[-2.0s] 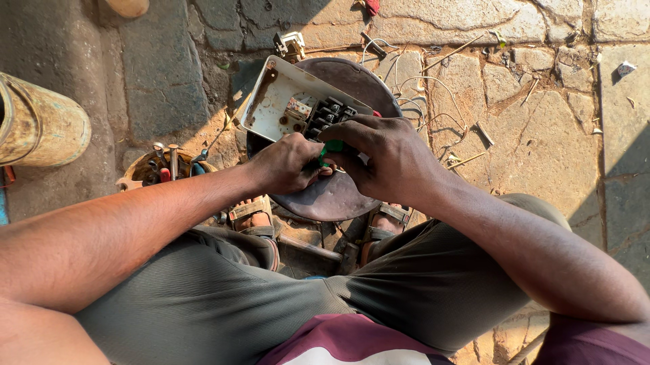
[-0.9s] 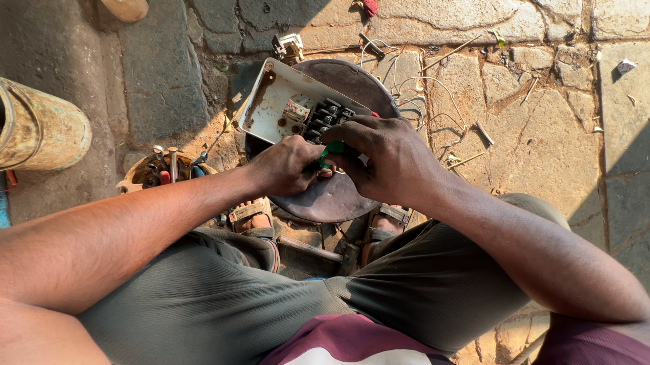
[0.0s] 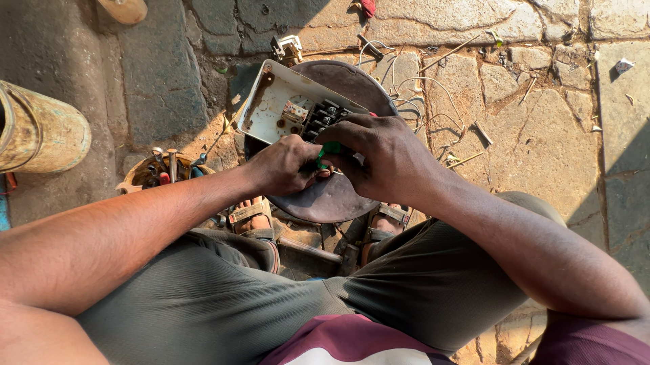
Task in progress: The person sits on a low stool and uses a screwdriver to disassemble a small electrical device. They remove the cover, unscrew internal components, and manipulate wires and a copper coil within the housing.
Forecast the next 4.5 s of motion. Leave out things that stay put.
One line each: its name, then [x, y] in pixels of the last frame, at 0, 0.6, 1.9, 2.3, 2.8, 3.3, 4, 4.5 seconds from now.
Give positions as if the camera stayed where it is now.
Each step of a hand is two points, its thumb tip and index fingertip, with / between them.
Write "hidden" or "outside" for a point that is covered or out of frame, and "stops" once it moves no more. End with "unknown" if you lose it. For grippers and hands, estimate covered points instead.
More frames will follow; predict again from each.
green-handled screwdriver: [327, 152] [328, 152] [327, 153] [319, 159] [323, 142] [366, 130] [382, 96] [362, 106]
copper coil on red bobbin: hidden hidden hidden hidden hidden hidden [257, 48] [245, 42]
left hand: [326, 175]/[326, 166] [327, 174]/[323, 168] [306, 168]/[330, 158] [308, 172]/[315, 169] [320, 169]/[320, 171] [339, 119]/[332, 127] outside/[282, 30] outside/[270, 48]
right hand: [331, 160]/[320, 139] [332, 163]/[324, 144] [268, 106]/[291, 103] [290, 80]/[251, 63] [343, 97]/[334, 80] [416, 88]/[393, 115] [397, 120]/[392, 76] [369, 122]/[395, 138]

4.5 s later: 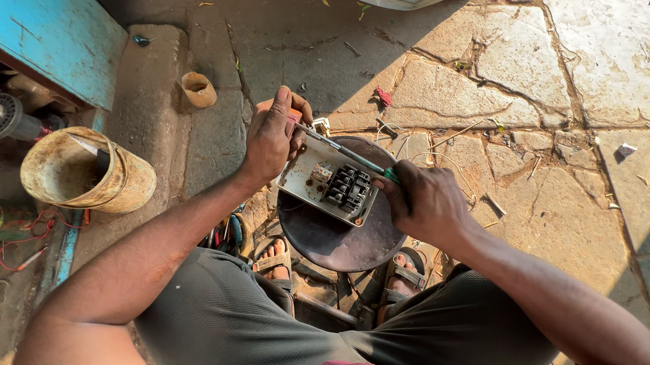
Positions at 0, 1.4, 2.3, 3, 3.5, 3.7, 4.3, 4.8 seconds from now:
green-handled screwdriver: [374, 167] [382, 167] [373, 170] [363, 180] [357, 181] [355, 180] [375, 156] [370, 170]
copper coil on red bobbin: [290, 120] [292, 121] [294, 127] [297, 144] [296, 148] [298, 145] [304, 133] [302, 129]
left hand: [278, 93]/[306, 125] [276, 89]/[308, 120] [288, 99]/[314, 126] [293, 119]/[310, 147] [293, 125]/[308, 151] [295, 118]/[314, 144] [296, 97]/[319, 120] [324, 122]/[311, 102]
right hand: [379, 180]/[401, 193] [386, 182]/[405, 188] [380, 186]/[400, 190] [372, 194]/[398, 203] [367, 192]/[385, 211] [365, 188]/[379, 211] [385, 159]/[400, 185] [373, 181]/[386, 194]

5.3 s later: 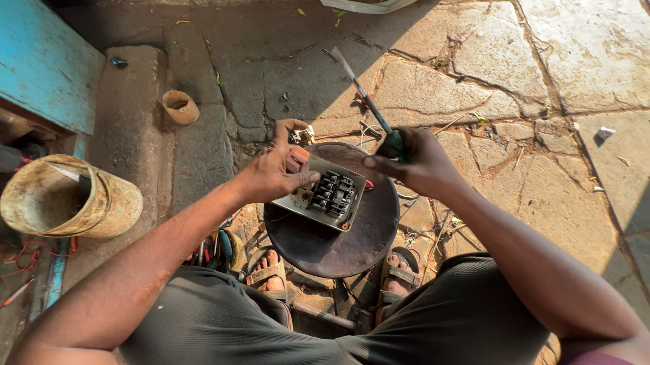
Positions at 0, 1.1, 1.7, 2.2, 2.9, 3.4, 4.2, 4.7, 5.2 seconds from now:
green-handled screwdriver: [378, 116] [379, 101] [400, 94] [415, 88] [403, 93] [381, 100] [375, 159] [388, 101] [425, 95]
copper coil on red bobbin: [298, 158] [326, 158] [324, 148] [320, 138] [332, 149] [328, 147] [309, 159] [334, 158] [347, 161]
broken red plastic bobbin piece: hidden [347, 149] [356, 144] [362, 140] [369, 142] [361, 152] [368, 194] [362, 209] [362, 209]
left hand: [318, 178]/[302, 129] [328, 159]/[331, 164] [322, 151]/[330, 155] [316, 134]/[333, 140] [335, 156]/[337, 153] [328, 153]/[326, 157] [310, 162]/[318, 161] [333, 172]/[343, 159] [346, 181]/[349, 161]
right hand: [367, 166]/[379, 163] [353, 160]/[373, 147] [361, 155]/[381, 141] [366, 146]/[380, 135] [359, 158]/[384, 145] [359, 168]/[385, 156] [373, 192]/[386, 181] [356, 168]/[385, 160] [376, 158]/[401, 155]

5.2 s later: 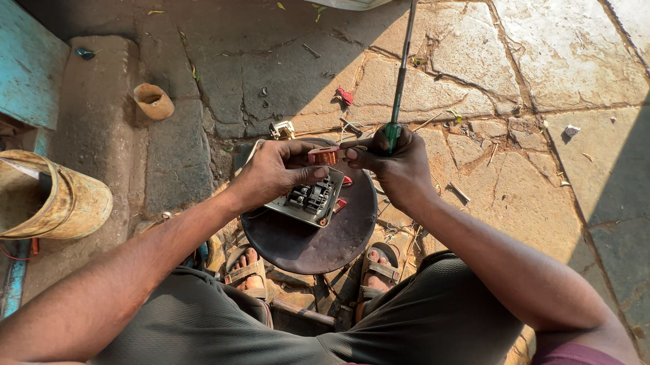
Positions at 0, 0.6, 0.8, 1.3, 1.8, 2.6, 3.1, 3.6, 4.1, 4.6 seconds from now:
green-handled screwdriver: [399, 89] [388, 91] [376, 90] [373, 88] [374, 91] [376, 92] [378, 88] [374, 91] [386, 84] [394, 85]
copper coil on red bobbin: [324, 156] [317, 156] [319, 154] [320, 152] [324, 156] [328, 154] [331, 157] [331, 158] [329, 155] [338, 145]
left hand: [323, 176]/[326, 156] [309, 161]/[322, 158] [303, 153]/[326, 151] [319, 164]/[321, 156] [318, 163]/[321, 157] [323, 167]/[323, 159] [325, 171]/[327, 159] [326, 168]/[331, 162] [317, 161]/[328, 155] [327, 183]/[322, 181]
right hand: [353, 152]/[377, 150] [343, 163]/[371, 150] [334, 165]/[363, 147] [332, 167]/[355, 149] [336, 171]/[363, 154] [343, 162]/[356, 149] [348, 159]/[367, 150] [343, 162]/[363, 150] [352, 156]/[370, 144] [355, 154]/[362, 131]

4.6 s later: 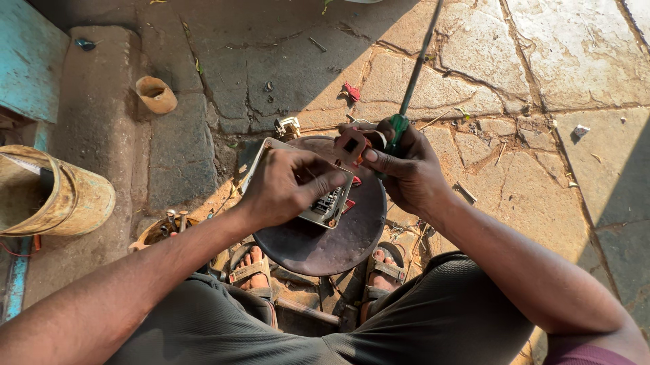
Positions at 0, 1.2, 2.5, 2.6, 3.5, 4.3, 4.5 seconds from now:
green-handled screwdriver: [411, 85] [378, 96] [327, 129] [327, 127] [339, 198] [310, 212] [309, 214]
copper coil on red bobbin: [350, 146] [341, 161] [324, 189] [323, 188] [293, 232] hidden hidden
left hand: [339, 185]/[333, 182] [332, 156]/[339, 178] [329, 204]/[322, 199] [329, 203]/[325, 194] [288, 233]/[277, 219] [308, 226]/[311, 224] [310, 228]/[314, 223]
right hand: [368, 156]/[376, 132] [347, 175]/[372, 163] [336, 201]/[350, 177] [333, 199]/[348, 177] [348, 208]/[354, 195] [313, 216]/[305, 203] [322, 214]/[307, 207]

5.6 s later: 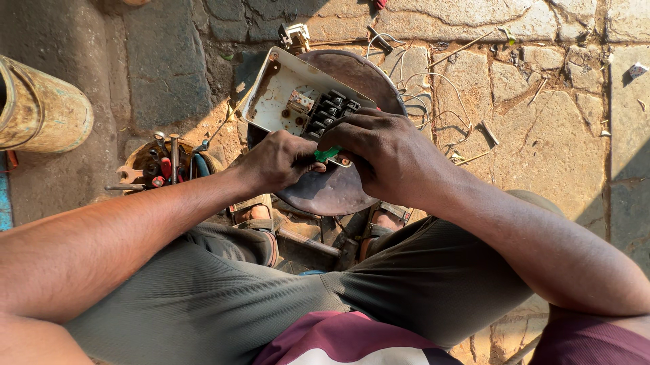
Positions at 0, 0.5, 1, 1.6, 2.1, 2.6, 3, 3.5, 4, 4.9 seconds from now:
green-handled screwdriver: [325, 154] [326, 149] hidden hidden hidden hidden [347, 143] [375, 85] [370, 104] [331, 46]
copper coil on red bobbin: hidden hidden hidden hidden hidden hidden [287, 167] [256, 63] [258, 91] [321, 99]
left hand: [326, 169]/[320, 162] [321, 165]/[325, 160] [313, 172]/[311, 165] [313, 167]/[310, 163] [309, 162]/[308, 155] [310, 162]/[310, 150] [312, 139]/[323, 120] [226, 1]/[271, 47] [263, 29]/[288, 69] [316, 62]/[328, 65]
right hand: [353, 159]/[325, 147] [337, 154]/[328, 142] [255, 144]/[306, 156] [270, 112]/[283, 126] [241, 136]/[261, 123] [249, 130]/[270, 108] [372, 142]/[366, 135] [398, 105]/[404, 89] [409, 114]/[410, 105] [334, 106]/[336, 98]

